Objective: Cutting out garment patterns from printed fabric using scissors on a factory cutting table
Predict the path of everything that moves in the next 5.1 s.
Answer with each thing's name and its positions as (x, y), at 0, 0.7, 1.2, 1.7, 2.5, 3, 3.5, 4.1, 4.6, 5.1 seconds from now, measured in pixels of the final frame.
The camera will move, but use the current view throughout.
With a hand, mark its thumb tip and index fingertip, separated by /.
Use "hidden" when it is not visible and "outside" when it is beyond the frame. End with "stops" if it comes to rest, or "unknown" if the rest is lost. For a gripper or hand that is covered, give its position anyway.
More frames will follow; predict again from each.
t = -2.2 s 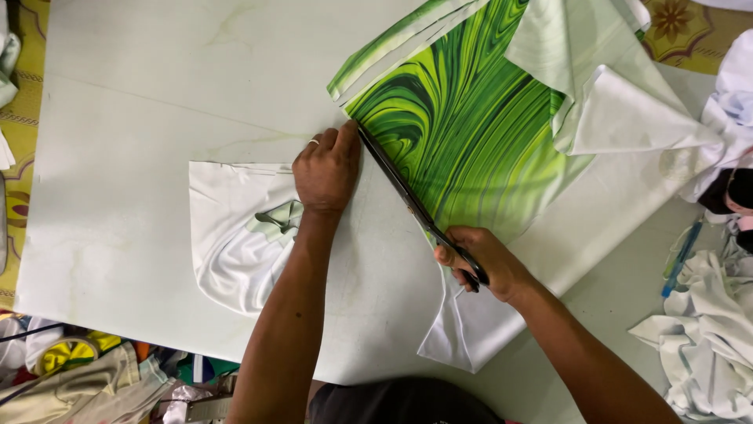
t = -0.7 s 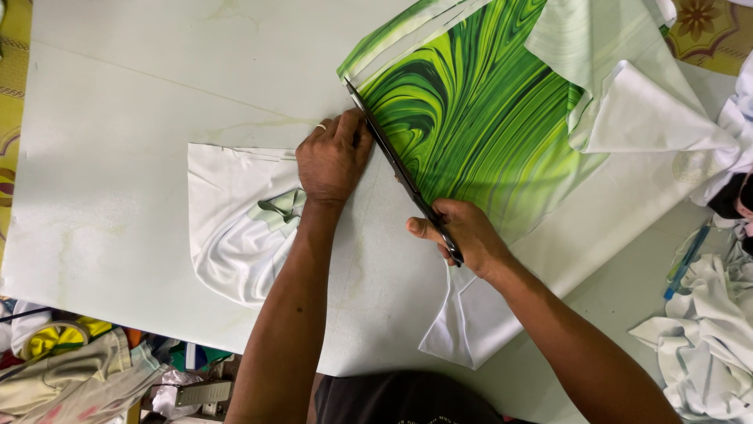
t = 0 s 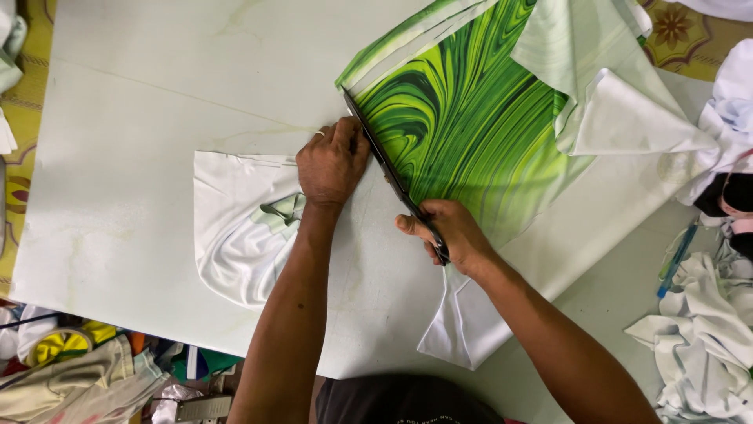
black tailor scissors: (401, 188) (614, 402) outside stops
green and white jersey panel with yellow badge: (494, 141) (493, 193) (493, 193) (493, 193) (473, 186) (434, 184) (444, 209) (387, 231) (378, 174) (371, 127)
white fabric offcut: (244, 226) (244, 226) (244, 226) outside outside outside hidden hidden hidden hidden
long green and white edge trimming: (406, 35) outside (462, 390) (442, 312) outside outside outside hidden hidden hidden
left hand: (357, 131)/(353, 131) (371, 44)/(373, 44) (389, 365)/(390, 372) outside (434, 307)/(440, 269) (365, 283)/(359, 273) (384, 354)/(390, 342) (170, 369)/(192, 349) unknown
right hand: (392, 220)/(418, 232) (561, 398)/(573, 413) (518, 385)/(517, 371) (415, 413)/(423, 352) outside outside outside (494, 372)/(492, 358) unknown

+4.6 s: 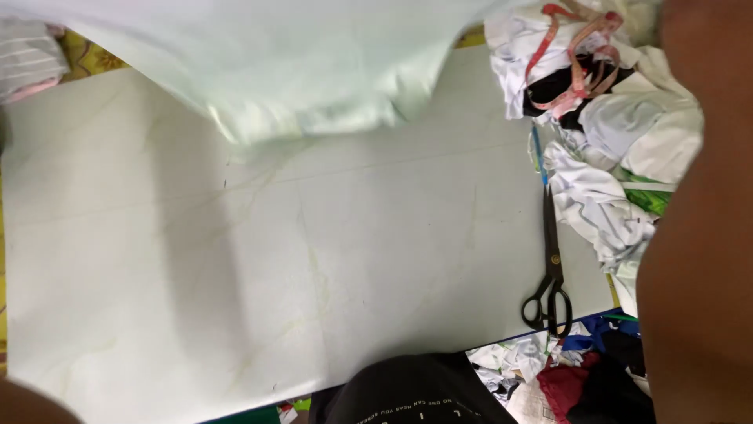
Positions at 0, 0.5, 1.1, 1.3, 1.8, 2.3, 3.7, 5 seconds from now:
green and white jersey panel with yellow badge: (296, 187) (279, 163) (285, 207) (284, 212) (345, 210) (596, 232) (580, 250) (580, 250)
pale jersey panel with number 88: hidden hidden hidden hidden (239, 283) (297, 229) (247, 264) outside
short green fabric strip: hidden (538, 214) (518, 275) (522, 278) (468, 302) hidden hidden hidden

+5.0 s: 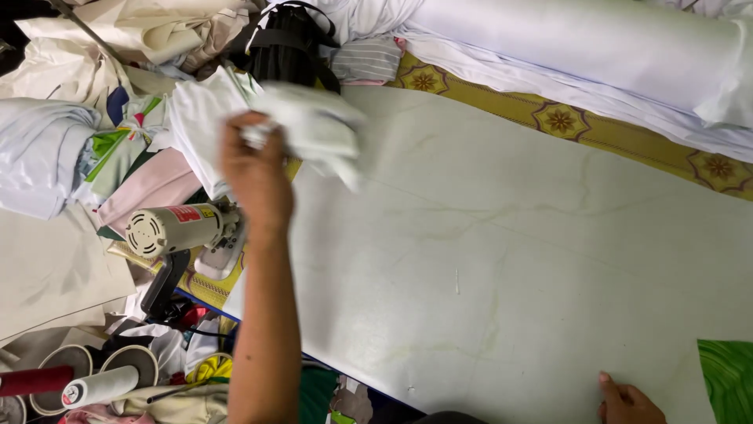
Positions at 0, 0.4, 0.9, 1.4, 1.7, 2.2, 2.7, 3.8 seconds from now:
pale jersey panel with number 88: (300, 127) (255, 126) (255, 126) hidden hidden hidden hidden hidden
short green fabric strip: hidden (579, 375) (580, 383) (632, 414) outside outside outside (621, 413)
left hand: (285, 135)/(269, 128) (359, 238)/(357, 224) (562, 398)/(567, 392) outside outside outside (550, 405)/(544, 358) (584, 418)/outside
right hand: (601, 376)/(597, 410) (635, 370)/(593, 338) (701, 384)/(603, 329) outside/(688, 357) outside/(726, 366) outside/(644, 378) outside/(642, 374) outside/(612, 369)

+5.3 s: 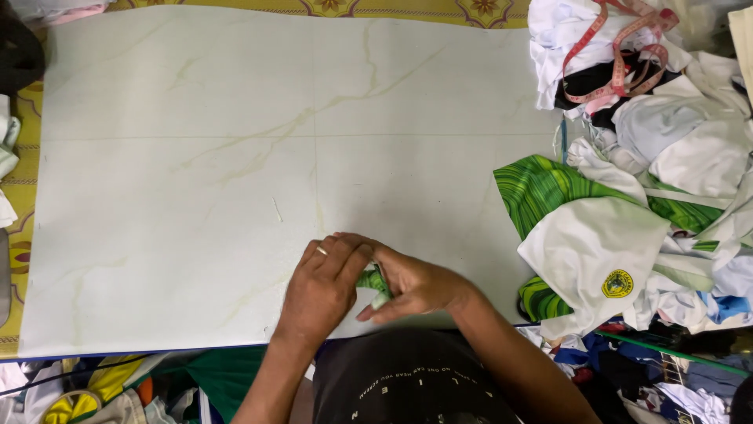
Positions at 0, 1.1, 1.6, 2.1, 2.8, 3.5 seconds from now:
short green fabric strip: (373, 280) (379, 261) (372, 276) (365, 279) (360, 281) (376, 284)
left hand: (344, 263)/(368, 247) (388, 283)/(380, 275) (380, 288)/(376, 288) (368, 290)/(363, 303) (378, 294)/(371, 296) (374, 289)/(378, 292)
right hand: (377, 315)/(342, 233) (398, 284)/(373, 206) (393, 298)/(359, 225) (384, 301)/(342, 245) (376, 299)/(339, 258) (409, 291)/(368, 249)

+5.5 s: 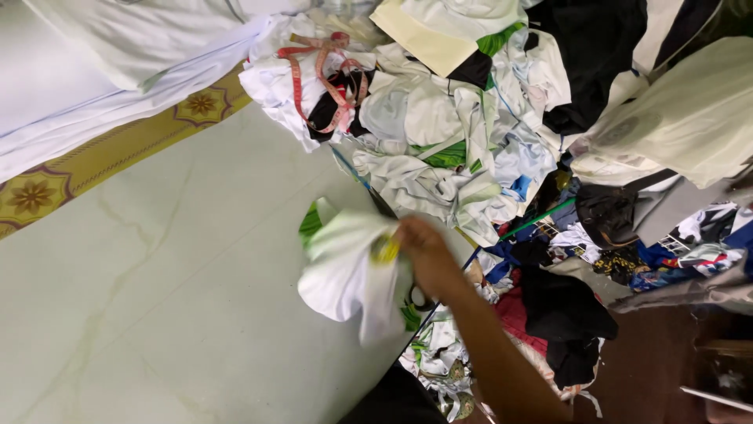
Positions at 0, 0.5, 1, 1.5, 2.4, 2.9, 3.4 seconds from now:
green and white jersey panel with yellow badge: (353, 265) (552, 49) (480, 110) stops
short green fabric strip: hidden hidden (409, 228) (180, 150) hidden hidden hidden
folded white fabric with grey numeral: (141, 35) (141, 35) (141, 35) (141, 35) (132, 143) (249, 346) (259, 346)
right hand: (404, 232)/(395, 228) (603, 30)/(604, 22) (389, 247)/(378, 230) (152, 128)/(160, 127) (217, 222)/(224, 215) outside (371, 316)/(371, 318)

